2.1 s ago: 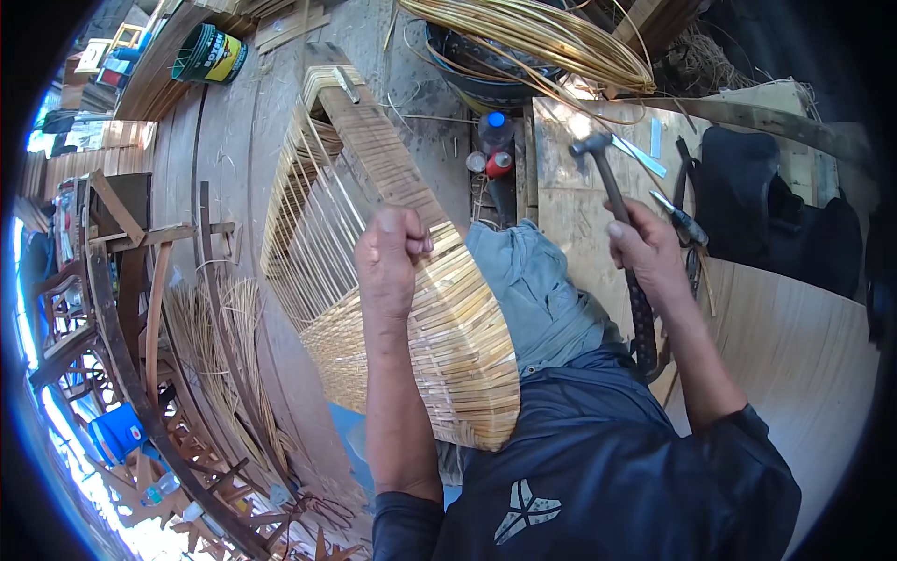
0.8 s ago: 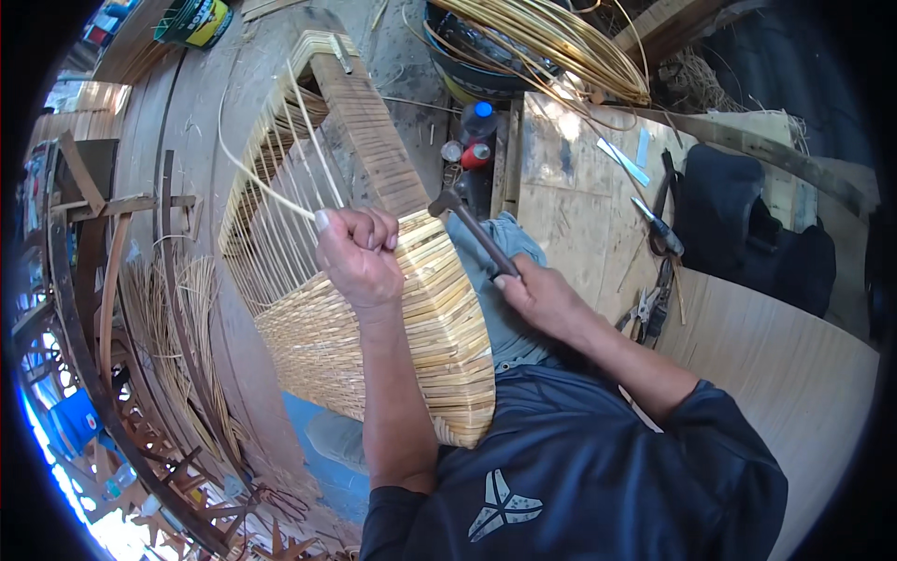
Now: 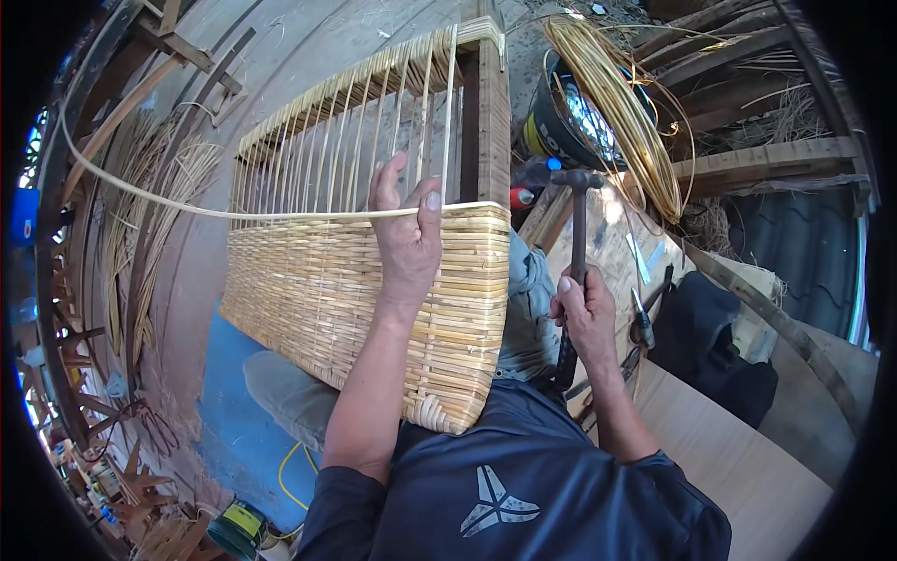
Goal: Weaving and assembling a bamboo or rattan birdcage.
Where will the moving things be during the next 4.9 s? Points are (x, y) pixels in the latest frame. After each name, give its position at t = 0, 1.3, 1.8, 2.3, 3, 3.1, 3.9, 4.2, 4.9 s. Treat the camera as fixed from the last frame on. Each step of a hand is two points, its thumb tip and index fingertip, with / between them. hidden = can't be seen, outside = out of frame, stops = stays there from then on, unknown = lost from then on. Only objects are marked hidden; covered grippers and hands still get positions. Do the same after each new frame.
black-handled hammer: (577, 266) (594, 333) (579, 346) stops
thin rattan strand: (266, 216) (305, 151) (303, 165) (237, 158) (588, 79) (556, 159) (442, 208) (471, 173) (393, 190)
left hand: (433, 193)/(434, 183) (428, 179)/(424, 176) (417, 183)/(412, 180) (425, 188)/(415, 165) (435, 195)/(440, 163) (373, 184)/(394, 173) (405, 200)/(416, 191) (408, 178)/(410, 166) (361, 178)/(357, 181)
right hand: (563, 279)/(561, 282) (589, 346)/(598, 345) (497, 343)/(495, 296) (367, 185)/(357, 148) (322, 153)/(357, 149) (397, 176)/(428, 176) (473, 215)/(479, 210) (493, 186)/(508, 198) (418, 164)/(423, 148)

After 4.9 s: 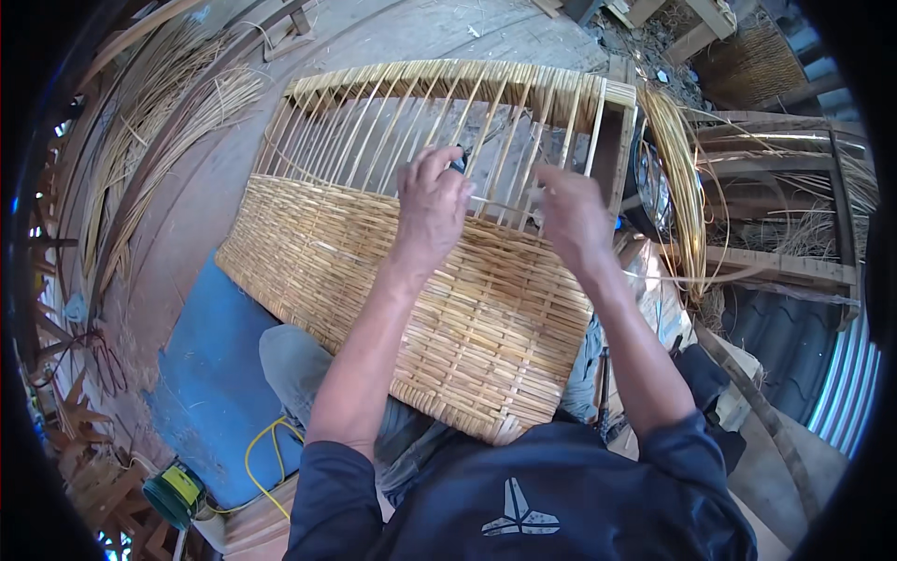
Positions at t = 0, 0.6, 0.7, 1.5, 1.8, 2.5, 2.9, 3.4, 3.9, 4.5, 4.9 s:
thin rattan strand: (512, 209) (591, 208) (591, 208) (576, 196) (563, 201) (534, 186) (487, 180) (512, 187) (514, 189) (512, 195) (495, 190)
left hand: (479, 183)/(470, 184) (492, 187)/(487, 177) (493, 184)/(488, 178) (443, 167)/(441, 170) (391, 151)/(386, 152) (379, 153)/(375, 162) (367, 160)/(364, 164) (361, 165)/(356, 171) (395, 165)/(388, 181) (405, 156)/(390, 152) (388, 153)/(390, 159)
right hand: (549, 195)/(554, 180) (531, 197)/(530, 171) (522, 197)/(523, 169) (459, 177)/(464, 176) (440, 154)/(446, 136) (398, 159)/(408, 160) (427, 133)/(440, 106) (664, 196)/(668, 193) (655, 204)/(658, 199) (641, 248)/(642, 248) (626, 246)/(627, 241)

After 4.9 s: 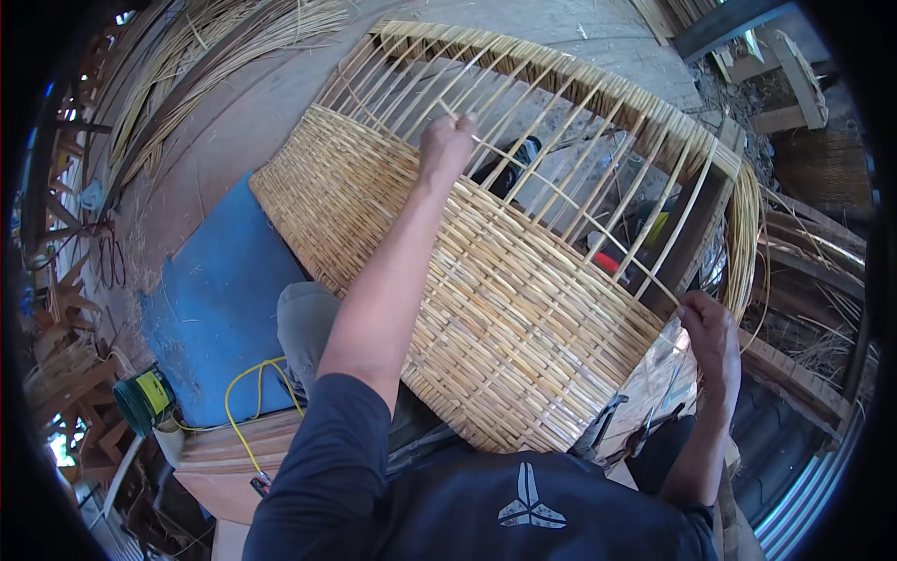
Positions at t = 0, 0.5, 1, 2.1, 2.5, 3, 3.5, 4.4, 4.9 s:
wooden frame with woven rattan panel: (474, 213) (474, 213) (494, 233) (459, 226) (442, 214) (448, 220) (481, 222) stops
dark-handled knife: hidden hidden (652, 431) (652, 431) (668, 421) (708, 338) (764, 312) (642, 283) (638, 223)
thin rattan strand: (575, 208) (524, 199) (566, 230) (537, 233) (517, 222) (505, 217) (560, 222) (483, 185) (479, 182)
left hand: (475, 130)/(475, 136) (260, 141)/(256, 138) (330, 133)/(304, 111) (404, 124)/(391, 131) (402, 123)/(385, 133) (406, 127)/(390, 136) (509, 176)/(511, 156) (429, 135)/(415, 138) (435, 132)/(426, 131)
right hand: (683, 315)/(684, 310) (674, 340)/(682, 326) (608, 350)/(657, 321) (644, 385)/(653, 373) (644, 422)/(648, 421) (718, 338)/(709, 328) (753, 297)/(742, 270) (697, 259)/(683, 286) (667, 218)/(650, 248)

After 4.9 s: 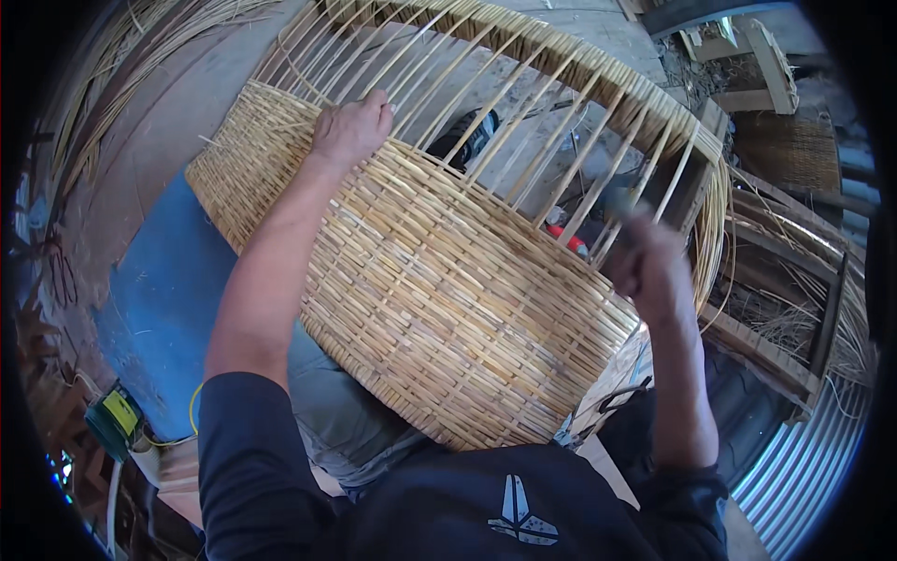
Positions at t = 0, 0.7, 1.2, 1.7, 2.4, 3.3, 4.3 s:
wooden frame with woven rattan panel: (428, 203) (428, 203) (428, 203) (428, 203) (428, 203) (439, 201) (420, 158)
dark-handled knife: (624, 217) (571, 157) (677, 302) (703, 338) (668, 316) (630, 340) (589, 404)
thin rattan strand: (435, 161) (427, 156) (526, 230) (526, 230) (526, 230) hidden hidden
left hand: (385, 107)/(374, 106) (394, 103)/(381, 100) (534, 276)/(538, 224) (506, 259)/(515, 212) (533, 302)/(536, 261) (597, 295)/(606, 277) (238, 205)/(263, 194)
right hand: (652, 211)/(632, 241) (591, 177)/(583, 208) (682, 291)/(666, 317) (689, 323)/(680, 349) (643, 329)/(627, 313) (618, 337)/(594, 355) (578, 395)/(550, 377)

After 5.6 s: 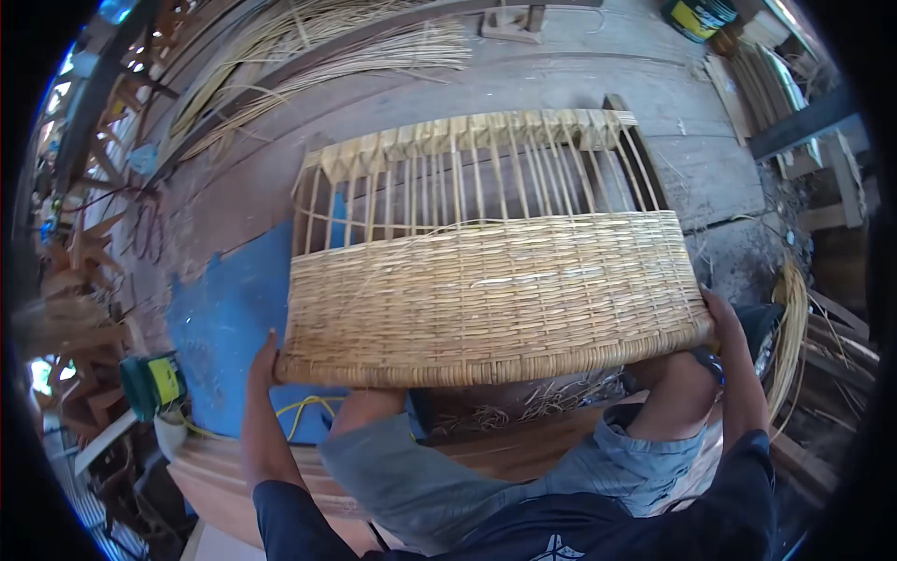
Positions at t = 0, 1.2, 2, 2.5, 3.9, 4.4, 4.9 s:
wooden frame with woven rattan panel: (484, 259) (457, 291) (444, 344) (426, 367) (426, 394) stops
dark-handled knife: hidden (565, 323) (567, 361) (590, 395) (550, 345) (450, 340) (450, 370)
thin rattan strand: (367, 226) (367, 226) (367, 226) (367, 226) (273, 340) (209, 389) (220, 361)
left hand: (281, 333)/(288, 344) (236, 442)/(228, 431) (324, 527)/(302, 503) (338, 548)/(305, 533) (193, 212)/(177, 210) (121, 487)/(105, 467) (211, 394)/(200, 380)
right hand: (699, 284)/(685, 290) (558, 343)/(566, 337) (564, 381)/(579, 374) (581, 417)/(600, 405) (575, 351)/(561, 348) (478, 347)/(469, 338) (478, 371)/(466, 364)

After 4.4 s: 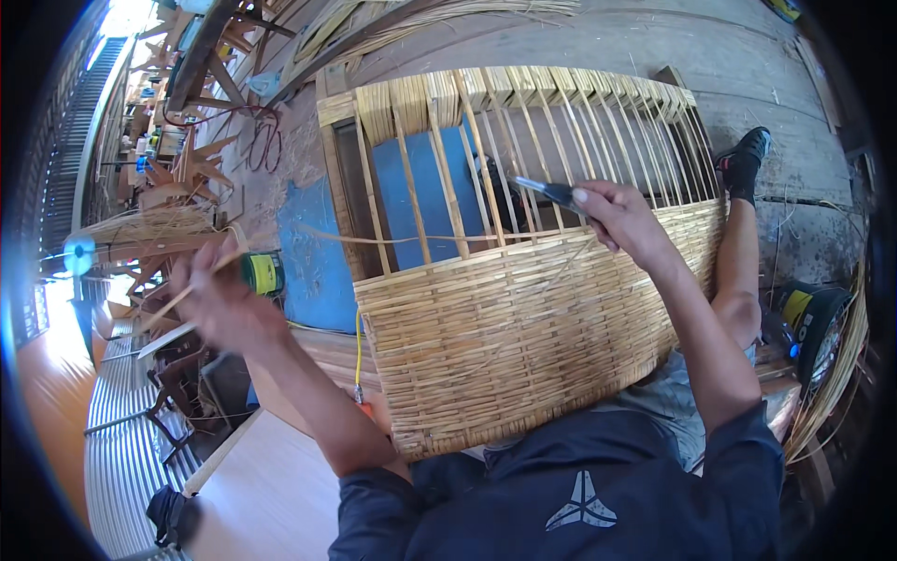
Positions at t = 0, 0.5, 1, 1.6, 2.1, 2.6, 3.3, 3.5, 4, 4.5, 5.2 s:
dark-handled knife: (554, 192) (550, 218) (490, 242) (567, 118) (622, 166) (695, 167) hidden hidden hidden hidden hidden
thin rattan strand: (566, 269) (566, 269) (566, 269) (566, 269) (566, 269) (566, 269) (566, 269) (570, 269) (579, 268) (589, 267) (528, 145)
thin rattan strand: (322, 233) (335, 225) (298, 281) (290, 254) (324, 289) (337, 289) (260, 276) (231, 309) (306, 256) stops
left hand: (208, 262)/(199, 248) (329, 217)/(320, 213) (308, 282)/(317, 288) (291, 278)/(311, 292) (294, 290)/(310, 304) (288, 290)/(304, 298) (193, 318)/(193, 315) (132, 327)/(134, 324) (252, 315)/(262, 346) (602, 280)/(593, 285) (574, 164)/(575, 165)
right hand: (576, 195)/(570, 199) (574, 216)/(564, 221) (505, 195)/(515, 211) (577, 133)/(579, 157) (630, 168)/(632, 186) (714, 185)/(714, 209) (746, 226)/(746, 215) (524, 221)/(517, 206) (552, 223)/(526, 203) (572, 205)/(554, 189) (617, 207)/(615, 204)

